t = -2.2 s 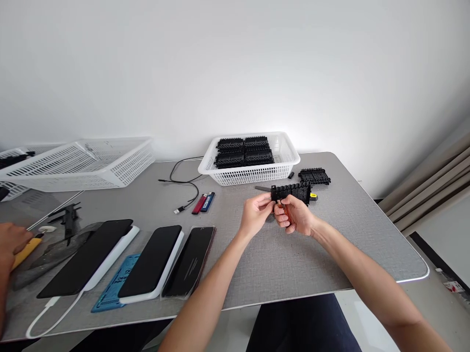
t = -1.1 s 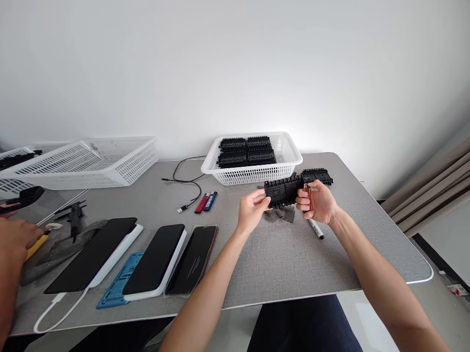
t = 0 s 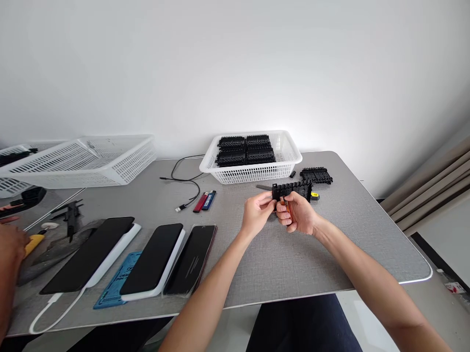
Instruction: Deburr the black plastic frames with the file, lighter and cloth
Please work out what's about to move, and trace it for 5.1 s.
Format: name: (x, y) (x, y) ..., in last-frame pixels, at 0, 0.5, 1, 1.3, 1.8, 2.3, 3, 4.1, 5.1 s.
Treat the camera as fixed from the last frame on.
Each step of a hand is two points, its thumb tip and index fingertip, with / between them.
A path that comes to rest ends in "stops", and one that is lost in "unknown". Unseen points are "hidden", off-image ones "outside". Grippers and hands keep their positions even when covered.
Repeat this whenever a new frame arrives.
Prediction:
black plastic frame: (292, 191) (275, 182) (283, 194) (283, 198) (284, 197) (288, 194) (289, 195) (270, 186) (277, 193)
orange lighter: (288, 207) (311, 188) (308, 189) (308, 189) (314, 182) (291, 207) (294, 206) (303, 194) (313, 188)
left hand: (278, 201)/(281, 194) (268, 195)/(261, 190) (274, 193)/(277, 196) (273, 195)/(277, 196) (277, 201)/(278, 191) (279, 206)/(283, 195) (281, 207)/(284, 196) (270, 198)/(258, 188) (263, 193)/(262, 189)
right hand: (283, 201)/(287, 208) (296, 186)/(305, 187) (294, 187)/(297, 191) (294, 187)/(295, 191) (304, 182)/(306, 182) (286, 197)/(288, 207) (289, 197)/(290, 205) (287, 190)/(291, 189) (301, 180)/(295, 188)

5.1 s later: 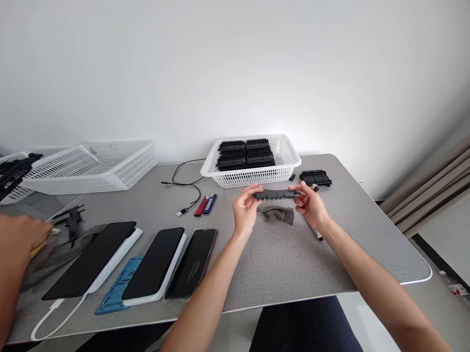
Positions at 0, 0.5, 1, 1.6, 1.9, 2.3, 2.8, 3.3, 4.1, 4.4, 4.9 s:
black plastic frame: (277, 196) (282, 186) (274, 182) (287, 188) (288, 189) (286, 189) (281, 186) (283, 187) (266, 194) (265, 192) (268, 195)
orange lighter: (312, 191) (315, 190) (308, 191) (287, 212) (287, 213) (287, 212) (298, 205) (298, 205) (314, 186) (287, 197) (286, 205)
left hand: (263, 196)/(262, 193) (259, 189)/(266, 187) (269, 198)/(260, 191) (276, 205)/(272, 193) (276, 205)/(273, 194) (274, 204)/(271, 192) (270, 202)/(265, 190) (272, 202)/(266, 191) (257, 200)/(252, 201) (251, 204)/(248, 205) (253, 206)/(253, 203)
right hand: (300, 183)/(295, 191) (300, 188)/(301, 178) (308, 185)/(303, 192) (282, 206)/(285, 214) (282, 207)/(284, 214) (283, 202)/(285, 213) (294, 195)/(297, 204) (294, 197)/(296, 205) (307, 188)/(309, 189) (282, 200)/(289, 203) (286, 183)/(281, 196)

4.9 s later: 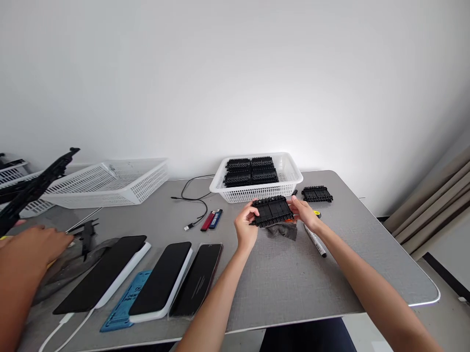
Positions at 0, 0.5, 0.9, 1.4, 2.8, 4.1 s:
black plastic frame: (272, 210) (281, 206) (270, 203) (263, 203) (274, 206) (275, 210)
metal file with yellow and black handle: (292, 210) (291, 210) (291, 210) (303, 207) (288, 205) (293, 199)
left hand: (258, 221)/(258, 218) (271, 213)/(266, 203) (259, 211)/(255, 205) (251, 208)/(245, 205) (264, 210)/(257, 210) (265, 211)/(259, 211)
right hand: (289, 199)/(285, 211) (295, 199)/(292, 203) (303, 214)/(298, 210) (307, 205)/(309, 212) (291, 206)/(306, 218) (298, 201)/(311, 215)

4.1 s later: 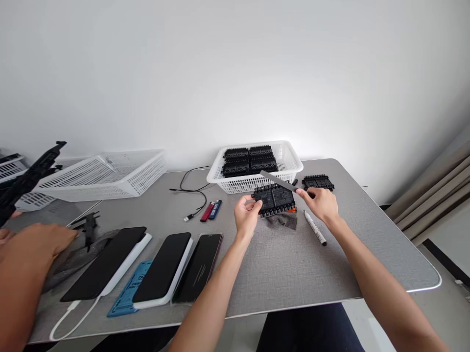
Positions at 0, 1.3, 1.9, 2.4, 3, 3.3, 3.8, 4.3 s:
black plastic frame: (274, 199) (282, 203) (275, 203) (280, 204) (268, 204) (268, 203) stops
metal file with yellow and black handle: (292, 188) (299, 175) (294, 179) (300, 179) (280, 190) (272, 201) (281, 192) (269, 201)
left hand: (263, 200)/(257, 200) (271, 204)/(263, 204) (263, 196)/(263, 201) (273, 206)/(267, 196) (268, 202)/(265, 197) (268, 202)/(265, 197) stops
right hand: (298, 190)/(311, 203) (296, 189)/(306, 197) (290, 194)/(299, 202) (290, 195)/(296, 193) (287, 195)/(291, 213) (279, 203)/(290, 220) (287, 197)/(296, 206) (279, 204)/(289, 221)

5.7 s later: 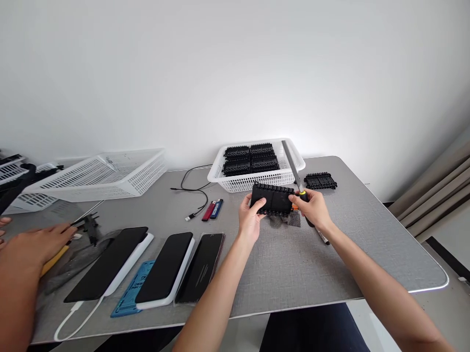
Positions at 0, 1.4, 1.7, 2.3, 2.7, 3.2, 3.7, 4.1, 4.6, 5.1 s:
metal file with yellow and black handle: (297, 178) (279, 204) (283, 195) (278, 198) (284, 194) (285, 192) (291, 186) (289, 188) (290, 189) (295, 183)
left hand: (266, 200)/(260, 196) (272, 204)/(270, 204) (271, 202)/(267, 198) (271, 202)/(266, 199) (268, 201)/(264, 197) stops
right hand: (289, 197)/(294, 200) (282, 202)/(295, 183) (291, 195)/(303, 178) (288, 198)/(299, 180) (292, 194)/(304, 178) (294, 193)/(304, 177) (300, 188)/(310, 177) (298, 189)/(306, 180) (296, 192)/(305, 180) (304, 185)/(309, 181)

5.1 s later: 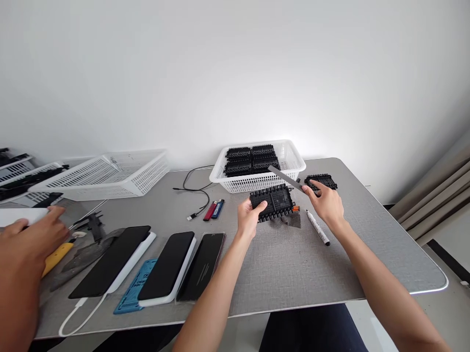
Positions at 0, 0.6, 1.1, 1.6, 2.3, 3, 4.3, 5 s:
black plastic frame: (271, 202) (281, 206) (279, 204) (274, 206) (269, 207) (267, 205) (277, 199) (280, 195)
metal file with yellow and black handle: (295, 184) (302, 172) (298, 177) (289, 185) (279, 199) (285, 194) (310, 186) (306, 175)
left hand: (268, 201)/(264, 198) (278, 206)/(273, 201) (278, 205)/(271, 198) (273, 201)/(269, 194) (267, 200)/(262, 193) (265, 199)/(258, 192) (263, 198)/(267, 199) (271, 200)/(271, 197)
right hand: (304, 186)/(309, 182) (300, 190)/(305, 193) (292, 198)/(301, 201) (295, 192)/(301, 207) (286, 203)/(294, 218) (291, 200)/(297, 212) (295, 195)/(293, 187) (303, 187)/(304, 196)

